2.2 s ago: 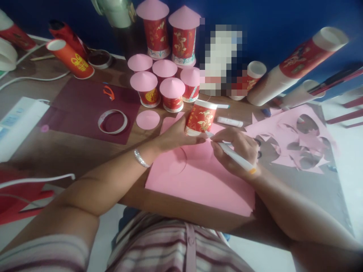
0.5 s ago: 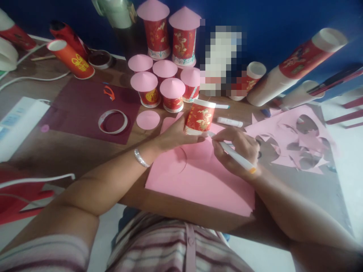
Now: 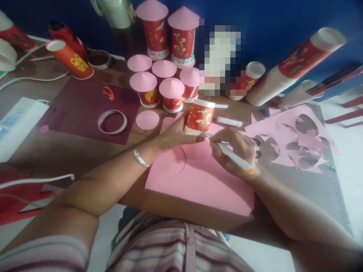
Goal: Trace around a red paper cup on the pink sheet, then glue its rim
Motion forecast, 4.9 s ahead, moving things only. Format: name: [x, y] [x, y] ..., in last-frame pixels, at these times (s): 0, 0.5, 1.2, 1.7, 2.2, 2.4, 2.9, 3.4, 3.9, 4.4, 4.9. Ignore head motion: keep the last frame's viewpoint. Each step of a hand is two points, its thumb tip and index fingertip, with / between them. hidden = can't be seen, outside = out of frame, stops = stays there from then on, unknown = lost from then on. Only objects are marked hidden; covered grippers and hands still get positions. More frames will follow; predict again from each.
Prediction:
white pen-like tool with orange end: [233, 156] [233, 153] [233, 156] [231, 155] [231, 155] [231, 155] [231, 155] [230, 157] [238, 158] [241, 138] [240, 143]
left hand: [211, 138]/[205, 115] [211, 137]/[205, 118] [211, 138]/[204, 118] [210, 138]/[205, 115] [211, 140]/[204, 112] [209, 141]/[204, 111] [199, 117]/[208, 107] [199, 117]/[208, 112] [199, 117]/[206, 105] [197, 115]/[203, 108] [209, 133]/[211, 113]
right hand: [212, 141]/[211, 143] [216, 137]/[214, 141] [213, 140]/[211, 145] [212, 141]/[209, 145] [211, 141]/[210, 144] [212, 141]/[211, 144] [212, 141]/[212, 145] [211, 142]/[209, 147] [213, 147]/[212, 148] [223, 132]/[225, 123] [219, 138]/[221, 128]

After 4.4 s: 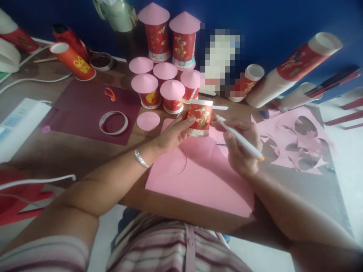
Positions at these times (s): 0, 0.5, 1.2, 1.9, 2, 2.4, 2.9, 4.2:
red patterned paper cup: [200, 118] [197, 117] [196, 117] [193, 122] [194, 122] [195, 124] stops
white pen-like tool with orange end: [240, 139] [240, 144] [234, 148] [230, 160] [227, 162] stops
left hand: [197, 117]/[203, 110] [209, 134]/[211, 114] [197, 113]/[200, 117] [198, 116]/[202, 111] [198, 117]/[203, 112] [201, 119]/[205, 114] [200, 120]/[204, 120] [201, 120]/[205, 114]
right hand: [223, 134]/[225, 124] [219, 139]/[221, 129] [213, 140]/[213, 131] [210, 149]/[208, 148] [208, 150]/[207, 150] [208, 149]/[211, 153] stops

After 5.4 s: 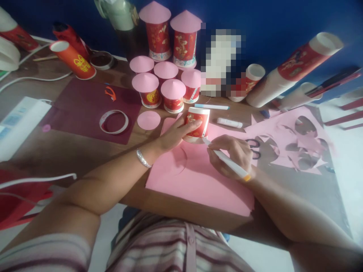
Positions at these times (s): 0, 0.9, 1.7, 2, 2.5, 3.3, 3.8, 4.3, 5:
left hand: [201, 120]/[206, 115] [202, 119]/[203, 119] [203, 120]/[205, 120] [204, 121]/[205, 121] [205, 121]/[207, 120] [202, 119]/[204, 117] [203, 118]/[201, 125] [202, 119]/[200, 120] [202, 119]/[203, 121]

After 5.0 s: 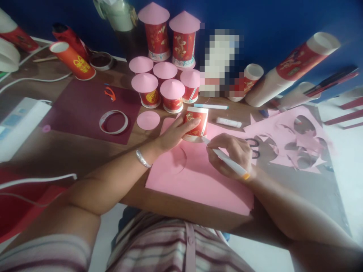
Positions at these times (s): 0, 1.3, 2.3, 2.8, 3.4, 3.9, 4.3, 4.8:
left hand: [200, 119]/[202, 121] [201, 118]/[204, 118] [200, 116]/[205, 112] [200, 116]/[206, 115] stops

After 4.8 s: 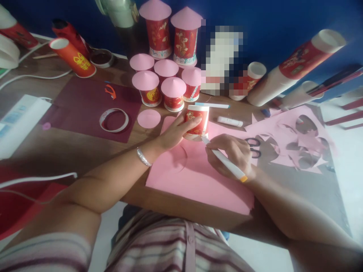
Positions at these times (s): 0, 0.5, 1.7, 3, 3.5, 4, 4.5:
right hand: [210, 146]/[209, 152] [211, 145]/[209, 150] [211, 145]/[208, 150] [209, 148]/[207, 155] [207, 151]/[206, 157] [208, 151]/[208, 156] [204, 156]/[204, 159]

